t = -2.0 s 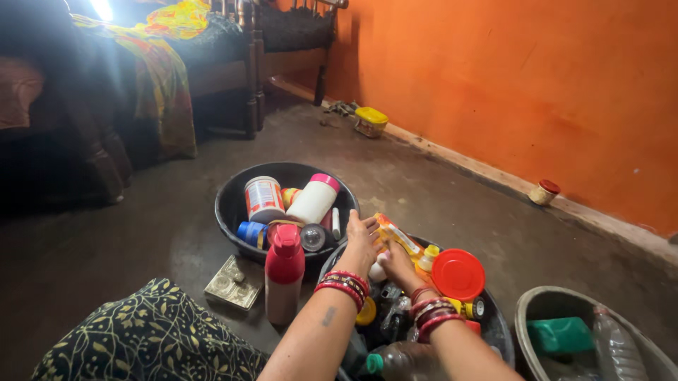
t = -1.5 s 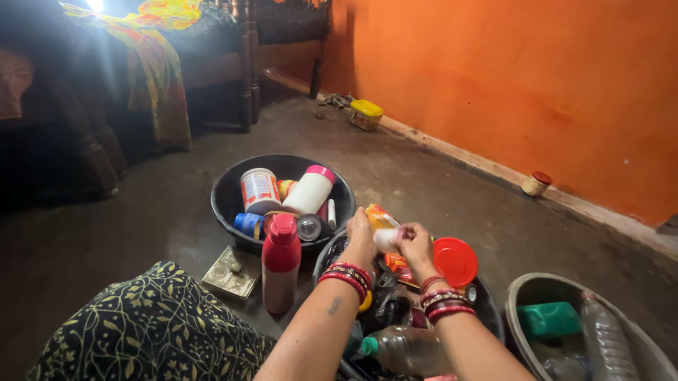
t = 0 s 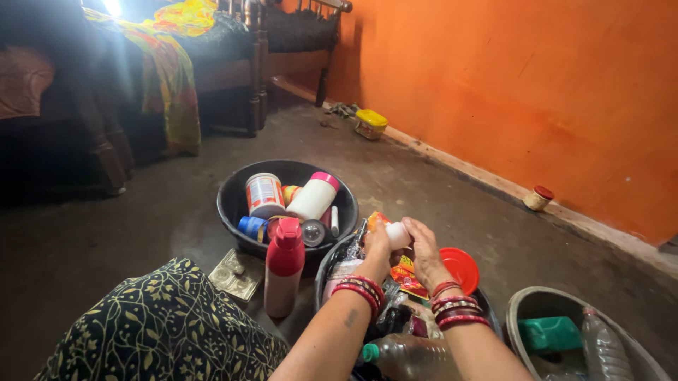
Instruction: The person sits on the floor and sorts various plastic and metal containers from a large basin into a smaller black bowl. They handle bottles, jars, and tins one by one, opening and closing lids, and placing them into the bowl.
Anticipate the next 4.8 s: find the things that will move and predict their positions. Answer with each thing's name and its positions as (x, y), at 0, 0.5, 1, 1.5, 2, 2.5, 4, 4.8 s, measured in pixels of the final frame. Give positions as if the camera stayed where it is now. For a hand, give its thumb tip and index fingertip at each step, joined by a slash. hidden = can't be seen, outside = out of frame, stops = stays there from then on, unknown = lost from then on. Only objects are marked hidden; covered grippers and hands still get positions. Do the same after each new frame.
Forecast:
small white bottle with maroon cap: (397, 235) (369, 226) (360, 218) (377, 220) (361, 211) (350, 209) (325, 216) (292, 222)
left hand: (378, 217)/(392, 232) (346, 210)/(364, 221) (342, 208)/(355, 219) (366, 215)/(370, 218) (350, 213)/(355, 215) (339, 209)/(348, 213) (335, 208)/(343, 217) (307, 208)/(310, 203)
right hand: (409, 222)/(402, 221) (380, 216)/(379, 216) (369, 213)/(368, 208) (386, 214)/(389, 210) (370, 207)/(374, 203) (358, 206)/(363, 201) (356, 211)/(348, 213) (334, 225)/(313, 230)

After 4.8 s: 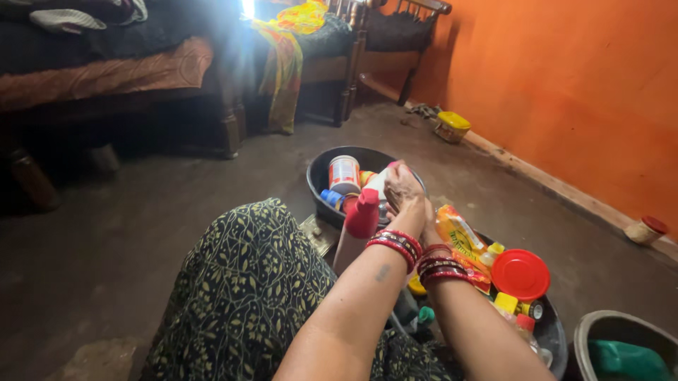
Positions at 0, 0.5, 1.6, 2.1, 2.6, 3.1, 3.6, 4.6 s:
small white bottle with maroon cap: (383, 178) (411, 201) stops
pink flask with red top: (356, 230) (349, 226) (391, 201) (437, 184) (451, 175) (442, 165) (425, 162) (363, 166)
left hand: (399, 167)/(401, 165) (356, 181)/(361, 186) (369, 180)/(371, 182) (379, 175)/(361, 184) (397, 172)/(387, 178) (394, 166)/(386, 174) (394, 158)/(385, 166) (351, 161)/(345, 172)
right hand: (416, 191)/(396, 193) (379, 203)/(371, 191) (423, 176)/(425, 171) (494, 172)/(478, 166) (492, 154)/(481, 147) (474, 141)/(462, 144) (446, 144)/(454, 144) (368, 159)/(374, 147)

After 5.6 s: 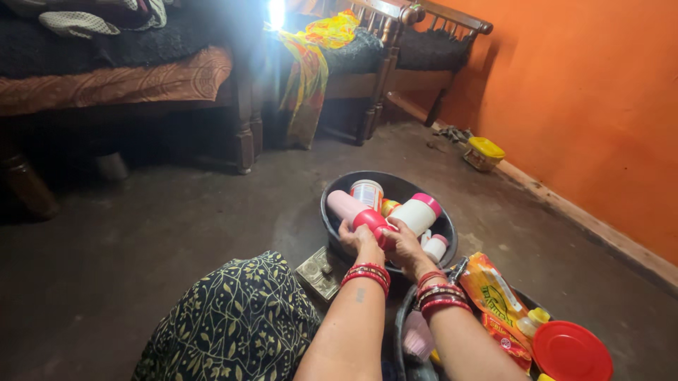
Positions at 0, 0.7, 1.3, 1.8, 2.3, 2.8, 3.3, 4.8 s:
pink flask with red top: (360, 217) (352, 215) (352, 229) stops
round plastic tub with red lid: (571, 353) (571, 353) (571, 353) (571, 353) (571, 353) (571, 353) (577, 362) (560, 293)
left hand: (364, 224)/(346, 220) (368, 224)/(359, 221) (387, 227)/(384, 227) (429, 238)/(429, 240) (480, 271)/(484, 274) (538, 310)/(541, 317) (555, 315)/(557, 320) (542, 282)/(568, 290)
right hand: (384, 229)/(387, 219) (388, 249)/(382, 243) (399, 246)/(393, 237) (442, 254)/(440, 246) (505, 290)/(493, 285) (561, 336)/(548, 331) (617, 371)/(636, 373) (613, 323)/(576, 314)

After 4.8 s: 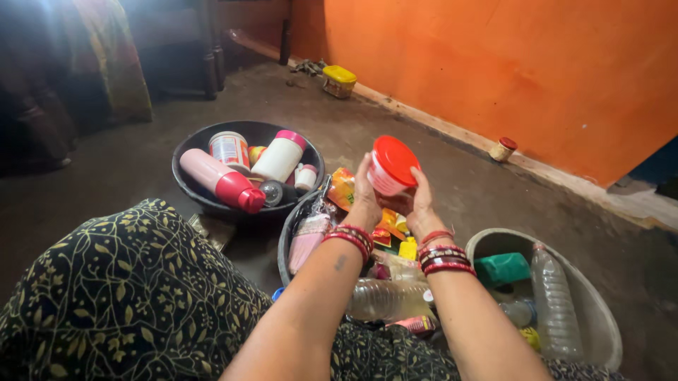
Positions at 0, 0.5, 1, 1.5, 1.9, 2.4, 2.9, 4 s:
round plastic tub with red lid: (392, 166) (379, 168) (370, 166) (361, 169) (356, 174) (354, 169) (349, 169) (345, 170)
left hand: (366, 155)/(387, 157) (359, 154)/(374, 149) (351, 151)/(361, 151) (338, 144)/(362, 145) (345, 154)/(338, 152) (333, 151)/(345, 154) (322, 154)/(340, 159) (313, 161)/(327, 165)
right hand: (415, 169)/(398, 174) (390, 164)/(395, 152) (375, 154)/(376, 149) (365, 156)/(382, 139) (369, 149)/(357, 155) (363, 159)/(363, 157) (361, 164)/(359, 165) (362, 167)/(348, 170)

